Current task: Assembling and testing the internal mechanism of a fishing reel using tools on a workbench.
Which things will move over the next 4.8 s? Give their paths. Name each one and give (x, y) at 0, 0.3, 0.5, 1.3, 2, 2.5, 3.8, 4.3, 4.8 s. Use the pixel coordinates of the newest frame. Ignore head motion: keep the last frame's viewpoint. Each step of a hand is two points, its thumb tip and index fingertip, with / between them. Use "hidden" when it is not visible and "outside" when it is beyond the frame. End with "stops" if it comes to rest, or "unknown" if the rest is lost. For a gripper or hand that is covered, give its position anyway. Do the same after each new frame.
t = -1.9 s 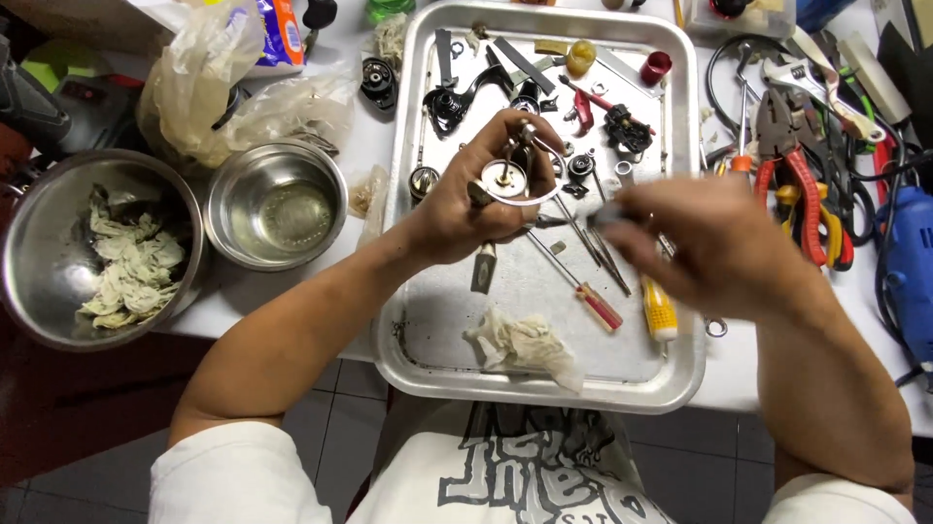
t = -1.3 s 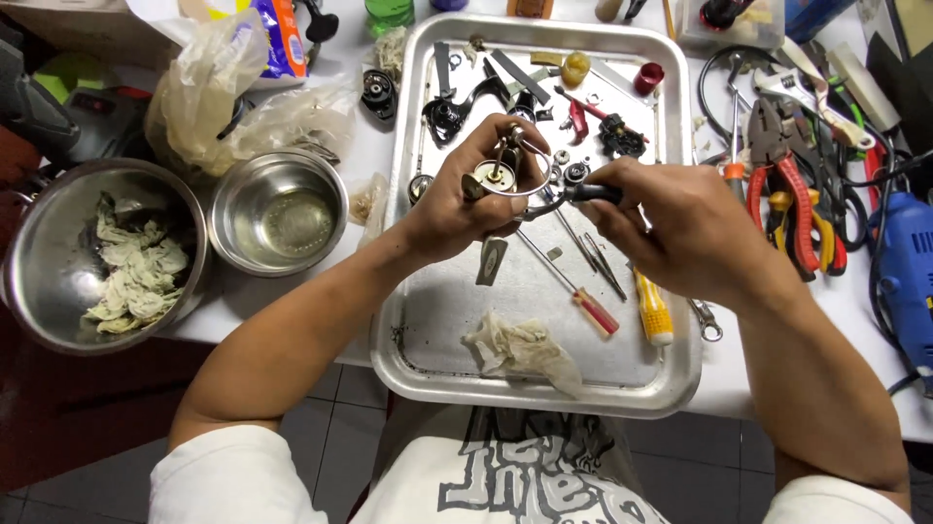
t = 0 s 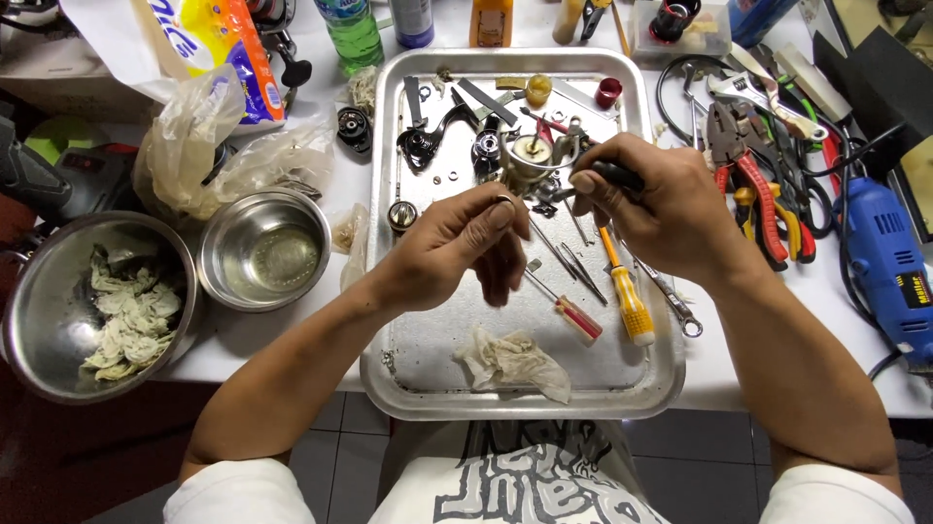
silver spinning fishing reel with black crank knob: (534, 164) (498, 174) (477, 152) (481, 165) (485, 165) (491, 169) (488, 167) (490, 175) (486, 166)
left hand: (501, 214)/(522, 236) (461, 186)/(464, 241) (433, 182)/(445, 234) (453, 186)/(463, 240) (453, 187)/(461, 237) (456, 192)/(464, 241) (470, 204)/(461, 241) (465, 208)/(460, 244) (456, 201)/(458, 239)
right hand: (577, 188)/(584, 172) (568, 183)/(573, 171) (528, 251)/(539, 234) (542, 247)/(542, 254) (547, 253)/(545, 260) (565, 203)/(572, 196) (561, 255)/(544, 254) (582, 178)/(598, 163) (552, 290)/(561, 252)

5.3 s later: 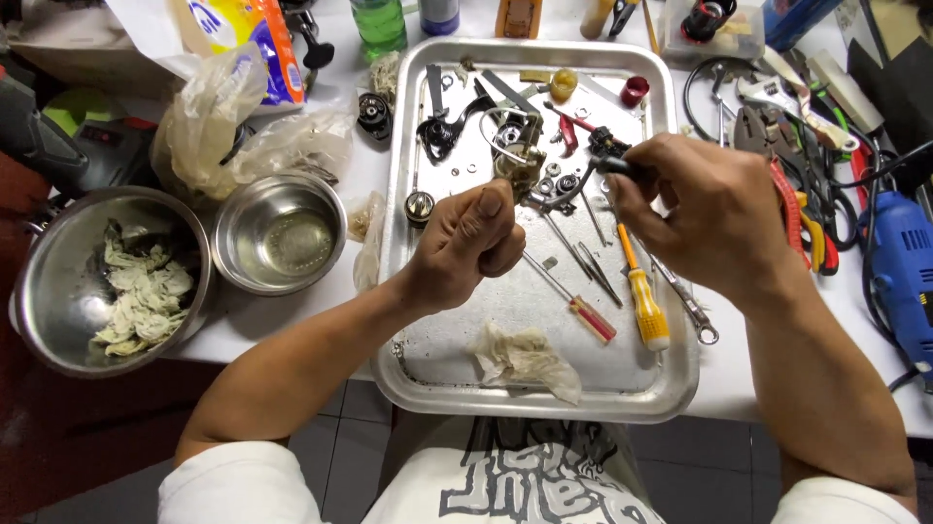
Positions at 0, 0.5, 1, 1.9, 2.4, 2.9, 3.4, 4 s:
left hand: (492, 206)/(482, 245) (479, 191)/(485, 241) (484, 192)/(489, 243) (489, 200)/(490, 246) (498, 202)/(496, 249) (491, 195)/(491, 241) stops
right hand: (609, 185)/(625, 173) (571, 233)/(584, 229) (562, 280)/(567, 274) (589, 214)/(585, 208) (589, 254)/(585, 246) (587, 250)/(581, 244) (595, 211)/(593, 218) (571, 278)/(586, 291)

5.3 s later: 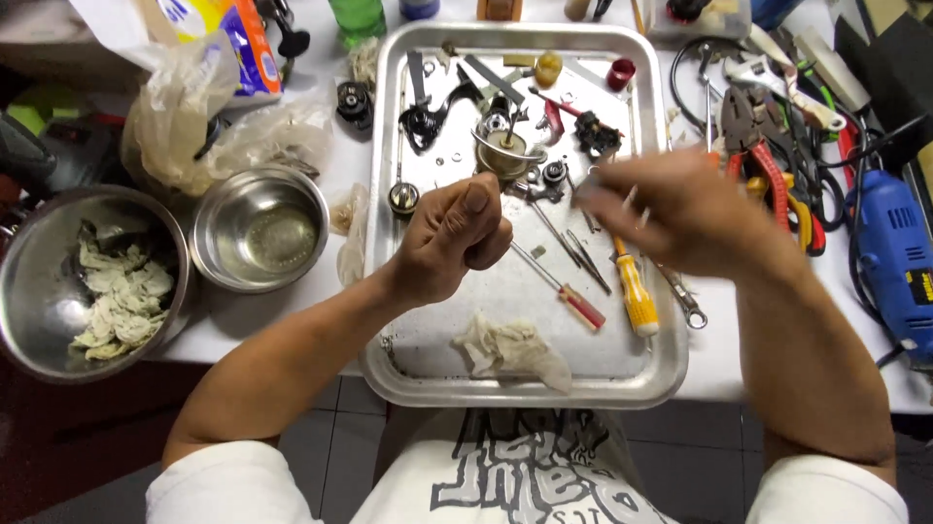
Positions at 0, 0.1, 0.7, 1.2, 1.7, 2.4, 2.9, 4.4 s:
left hand: (473, 195)/(476, 244) (475, 195)/(478, 245) (465, 189)/(472, 238) (461, 183)/(471, 233) (465, 184)/(472, 235) (460, 178)/(469, 230) stops
right hand: (577, 225)/(582, 237) (584, 207)/(586, 211) (581, 191)/(585, 194) (551, 255)/(558, 263) (580, 196)/(588, 203) (568, 222)/(574, 219) (566, 242)/(564, 244) (570, 200)/(577, 201)

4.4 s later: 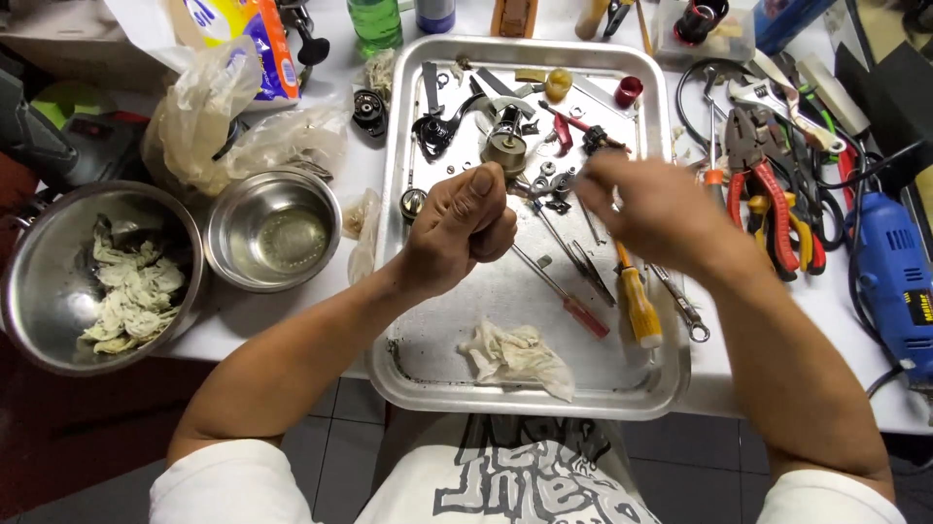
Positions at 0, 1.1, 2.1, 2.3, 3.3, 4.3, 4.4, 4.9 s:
right hand: (577, 204)/(584, 205) (558, 254)/(555, 260) (557, 256)/(556, 264) (588, 196)/(587, 200) (567, 223)/(570, 228) (563, 221)/(578, 243) (557, 246)/(570, 257) (573, 211)/(575, 216)

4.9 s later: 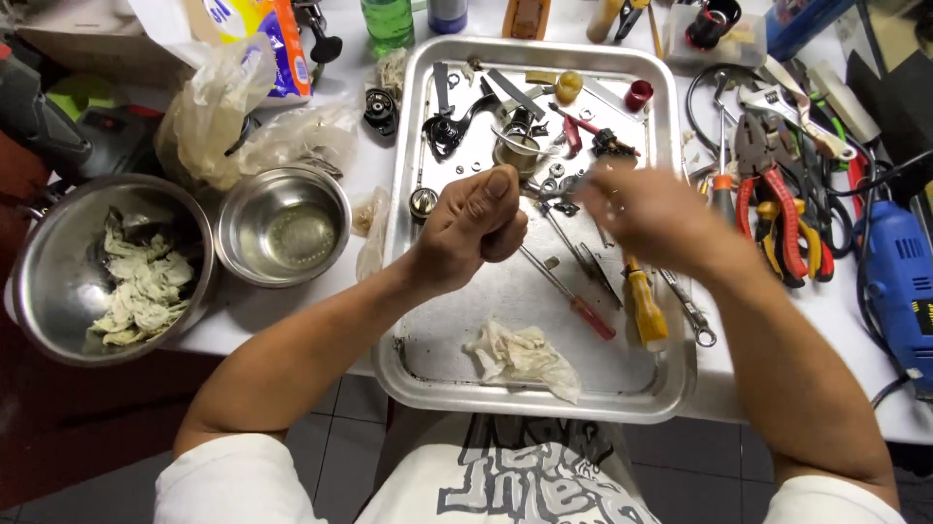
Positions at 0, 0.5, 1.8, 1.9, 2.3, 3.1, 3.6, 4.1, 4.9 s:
left hand: (496, 181)/(495, 230) (494, 177)/(493, 228) (496, 181)/(496, 229) (496, 182)/(497, 229) (499, 185)/(498, 231) (502, 185)/(498, 234) (491, 184)/(491, 233) (492, 183)/(486, 222) (521, 207)/(518, 260)
right hand: (583, 215)/(585, 220) (594, 216)/(592, 225) (583, 202)/(590, 199) (565, 250)/(567, 256) (591, 223)/(583, 226) (569, 251)/(569, 256) (569, 258)/(585, 263) (598, 191)/(615, 198) (618, 228)/(602, 216)

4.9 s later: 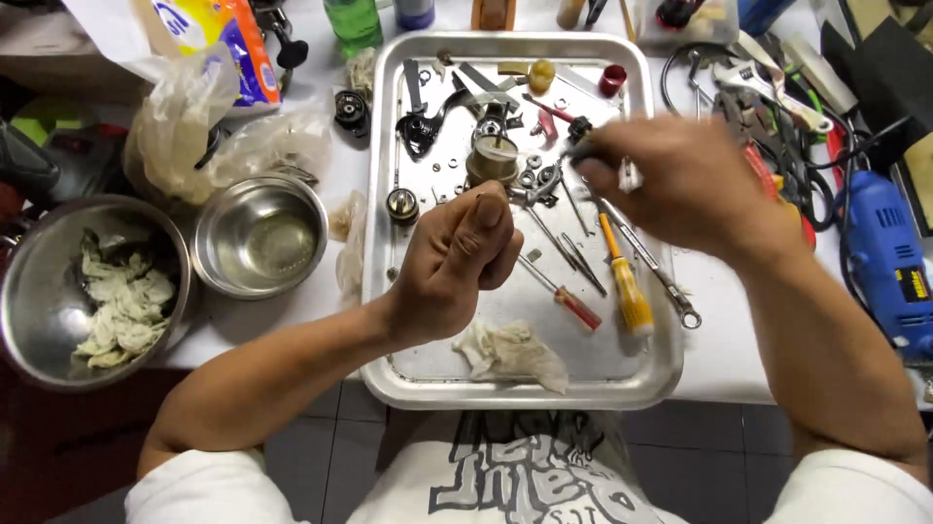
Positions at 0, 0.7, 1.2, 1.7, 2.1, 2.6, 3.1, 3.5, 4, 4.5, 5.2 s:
silver spinning fishing reel with black crank knob: (494, 159) (451, 306) (394, 404) (409, 377) (459, 235) (508, 143) (505, 156) (492, 155) (511, 167) (515, 173) (506, 169)
left hand: (483, 203)/(487, 257) (447, 335)/(439, 383) unknown
right hand: (593, 215)/(577, 205) (603, 308)/(599, 309) (512, 449)/(536, 421) (534, 411)/(540, 389) (556, 228)/(570, 210) (590, 194)/(598, 205) (553, 278)/(567, 283) (536, 260)/(552, 258) (569, 252)/(587, 269) (594, 181)/(590, 199) (587, 220)/(585, 231)

